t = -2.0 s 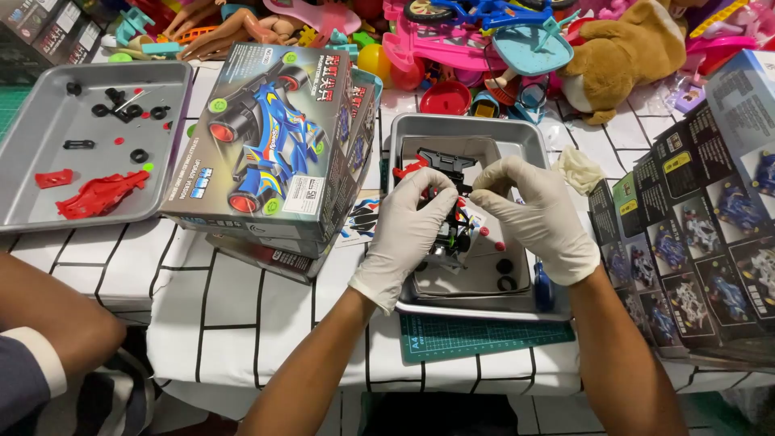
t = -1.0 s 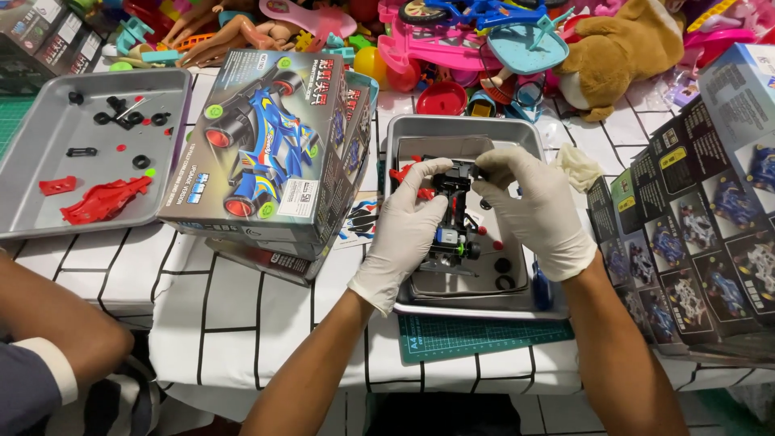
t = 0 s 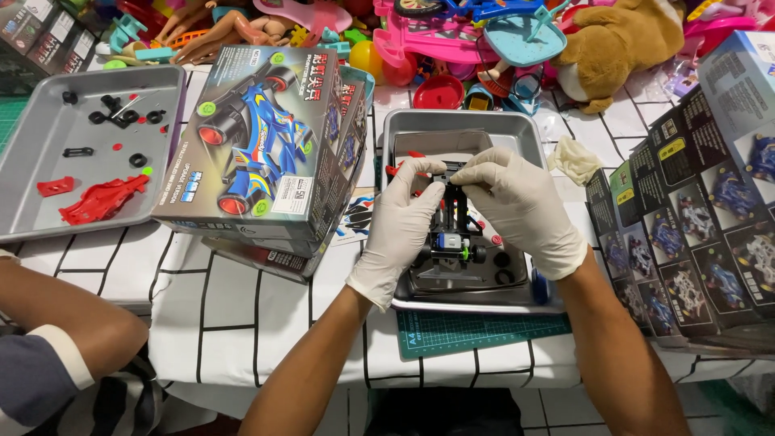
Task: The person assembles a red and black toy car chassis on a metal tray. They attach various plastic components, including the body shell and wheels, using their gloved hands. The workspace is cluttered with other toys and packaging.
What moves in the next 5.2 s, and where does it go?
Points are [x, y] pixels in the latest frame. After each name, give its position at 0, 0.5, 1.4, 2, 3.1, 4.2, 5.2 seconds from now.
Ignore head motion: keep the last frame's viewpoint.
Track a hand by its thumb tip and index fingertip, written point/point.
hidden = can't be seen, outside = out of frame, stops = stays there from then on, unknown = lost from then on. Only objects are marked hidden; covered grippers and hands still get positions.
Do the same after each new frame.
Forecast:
black toy car chassis: [452, 218] [452, 214] [450, 218] [451, 219] [451, 219] [451, 215] [411, 188]
left hand: [443, 187]/[444, 167] [442, 181]/[443, 163] [438, 185]/[422, 177] [438, 188]/[423, 178] [450, 187]/[447, 189] [454, 187]/[450, 176] [393, 160]/[390, 156]
right hand: [465, 181]/[456, 179] [464, 182]/[478, 162] [457, 190]/[471, 145] [458, 191]/[463, 164] [454, 192]/[465, 165] [464, 190]/[465, 179] [470, 230]/[473, 218]

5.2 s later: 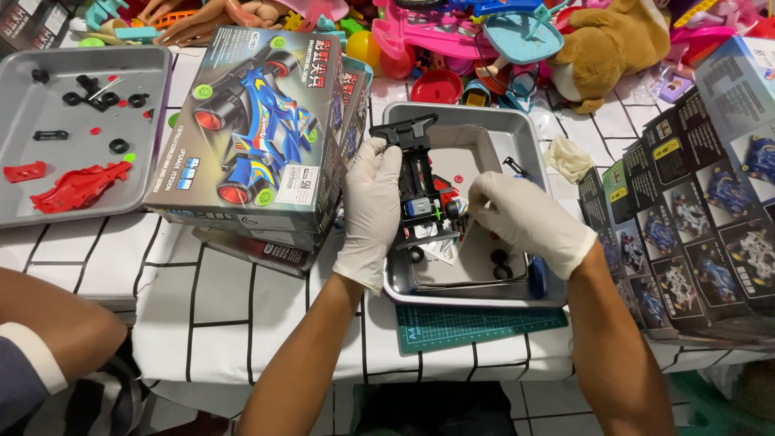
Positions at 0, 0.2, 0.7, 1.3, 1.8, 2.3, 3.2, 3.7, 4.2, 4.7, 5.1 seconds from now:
black toy car chassis: [415, 182] [424, 186] [443, 200] [448, 202] [445, 198] [454, 200] [461, 197] [457, 197] [445, 193] [450, 198] [452, 200]
small black wheel hub: [486, 193] [486, 193] [486, 193] [486, 193] [486, 193] [486, 193] [486, 193] [486, 193] [486, 193] [486, 169] [485, 170]
left hand: [398, 152]/[394, 148] [408, 156]/[406, 151] [429, 172]/[433, 166] [440, 173]/[438, 166] [432, 170]/[432, 166] [447, 176]/[435, 166] [449, 178]/[438, 170] [449, 175]/[437, 163] [432, 165]/[416, 158] [439, 169]/[422, 161] [444, 172]/[427, 164]
right hand: [474, 225]/[477, 213] [493, 182]/[492, 165] [478, 173]/[475, 165] [481, 171]/[479, 165] [484, 168]/[487, 161] [481, 168]/[483, 163] [482, 165]/[483, 168] [485, 163]/[487, 160] [494, 173]/[489, 163] [480, 177]/[478, 156] [477, 174]/[485, 152]

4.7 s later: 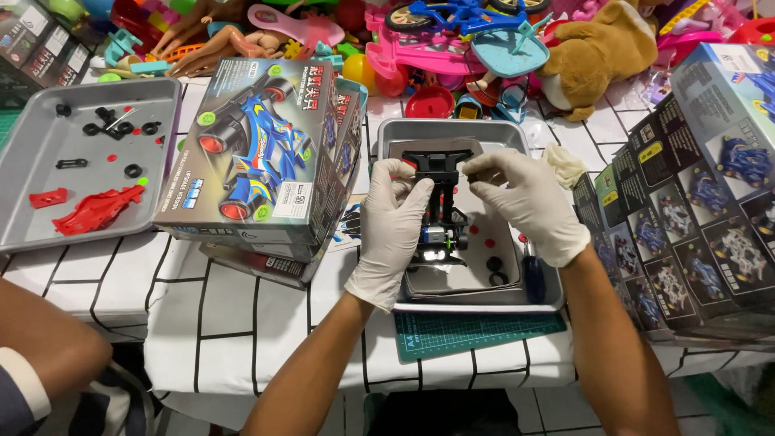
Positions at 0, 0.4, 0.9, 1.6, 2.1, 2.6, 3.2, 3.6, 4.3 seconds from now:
black toy car chassis: [438, 207] [440, 209] [440, 209] [428, 204] [429, 199] [445, 171] [469, 159] [467, 181] [442, 158]
black rubber tire: [494, 264] [494, 264] [494, 264] [494, 264] hidden hidden hidden hidden [470, 202]
left hand: [426, 180]/[410, 173] [431, 183]/[415, 175] [429, 183]/[415, 176] [415, 177]/[400, 172] [406, 179]/[388, 156] [422, 187]/[387, 122] [453, 199]/[432, 159] [485, 233]/[470, 193] [450, 196]/[430, 164]
right hand: [468, 186]/[465, 166] [463, 183]/[470, 162] [466, 185]/[470, 162] [475, 198]/[488, 185] [489, 239]/[485, 226] [518, 213]/[503, 194] [539, 162]/[523, 165] [503, 175]/[497, 164] [465, 210]/[463, 190]

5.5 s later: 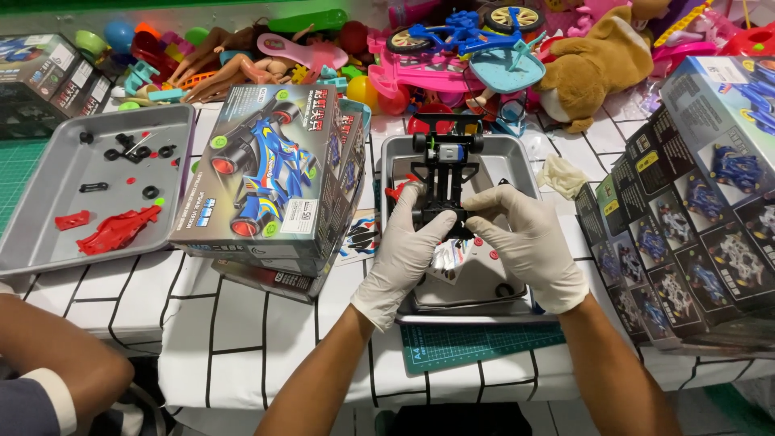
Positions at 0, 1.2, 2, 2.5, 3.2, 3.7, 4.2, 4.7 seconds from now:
black toy car chassis: [443, 177] [419, 161] [434, 174] [425, 165] [417, 169] [405, 170] [493, 217] [451, 252]
black rubber tire: [466, 217] [466, 193] [463, 210] hidden hidden hidden hidden hidden
black rubber tire: [505, 291] [505, 291] [505, 291] [505, 291] [474, 269] [447, 249] [549, 183] [519, 195]
left hand: [453, 212]/[434, 185] [428, 200]/[406, 178] [452, 205]/[439, 191] [435, 200]/[417, 179] [431, 202]/[412, 175] [408, 189]/[415, 174] [458, 238]/[467, 197] [467, 220]/[461, 202]
right hand: [457, 221]/[462, 205] [464, 200]/[468, 172] [457, 215]/[460, 201] [484, 217]/[488, 196] [490, 273]/[487, 264] [441, 242]/[435, 229] [539, 175]/[530, 173] [481, 224]/[469, 222]

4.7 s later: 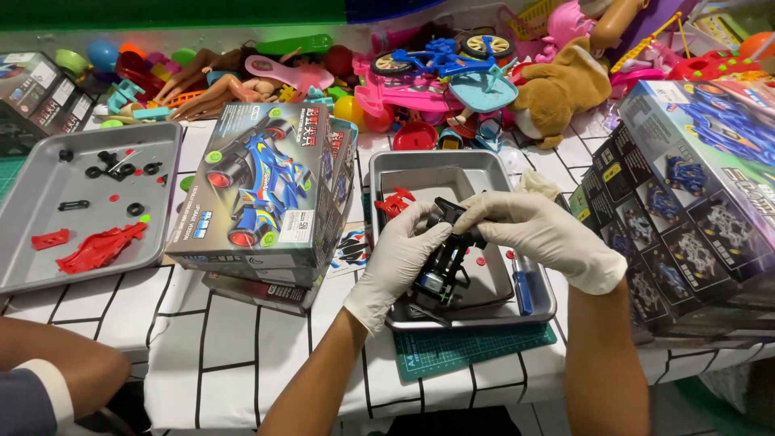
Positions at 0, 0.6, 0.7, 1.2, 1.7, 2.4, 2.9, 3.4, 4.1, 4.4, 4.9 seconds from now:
black toy car chassis: [444, 257] [440, 245] [440, 243] [436, 246] [432, 247] [430, 244] [435, 248] [438, 239] [437, 217] [397, 197] [390, 197]
black rubber tire: [503, 203] [478, 214] [477, 213] [467, 208] [460, 211] [453, 210] [455, 216] hidden hidden hidden hidden
left hand: [458, 227]/[451, 211] [433, 213]/[426, 205] [430, 212]/[422, 204] [443, 210]/[427, 192] [439, 209]/[417, 193] [420, 209]/[413, 201] [422, 213]/[419, 209] [433, 207]/[424, 186] [442, 218]/[439, 201] [402, 197]/[402, 184] [387, 198]/[385, 186]
right hand: [472, 229]/[461, 228] [475, 212]/[474, 198] [476, 212]/[475, 197] [463, 214]/[467, 192] [453, 217]/[462, 201] [461, 212]/[465, 194] [453, 218]/[456, 211] [457, 212]/[462, 199] [469, 181]/[466, 159] [450, 223]/[448, 212] [461, 227]/[455, 215]

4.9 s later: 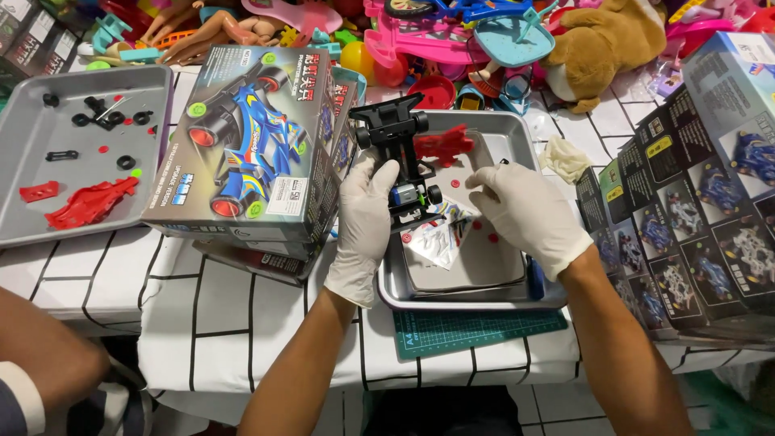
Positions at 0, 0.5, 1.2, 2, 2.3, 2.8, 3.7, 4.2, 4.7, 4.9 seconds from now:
black toy car chassis: [398, 162] [398, 161] [408, 165] [411, 163] [422, 169] [451, 178] [444, 175] stops
white car sticker sheet: [438, 234] [466, 246] [473, 236] stops
left hand: [395, 164]/[393, 149] [393, 167]/[391, 152] [410, 172]/[411, 149] [405, 172]/[399, 144] [423, 175]/[410, 138] [444, 179]/[447, 149] [450, 168]/[453, 146] [436, 160]/[439, 134] [439, 159]/[436, 132] [444, 161]/[438, 135]
right hand: [477, 201]/[471, 187] [446, 235]/[440, 225] [461, 186]/[455, 178] [473, 178]/[455, 169] [498, 148]/[476, 136] [463, 163]/[462, 152] [452, 164]/[441, 162] [451, 171]/[481, 138] [448, 175]/[472, 154] [457, 169]/[481, 156]

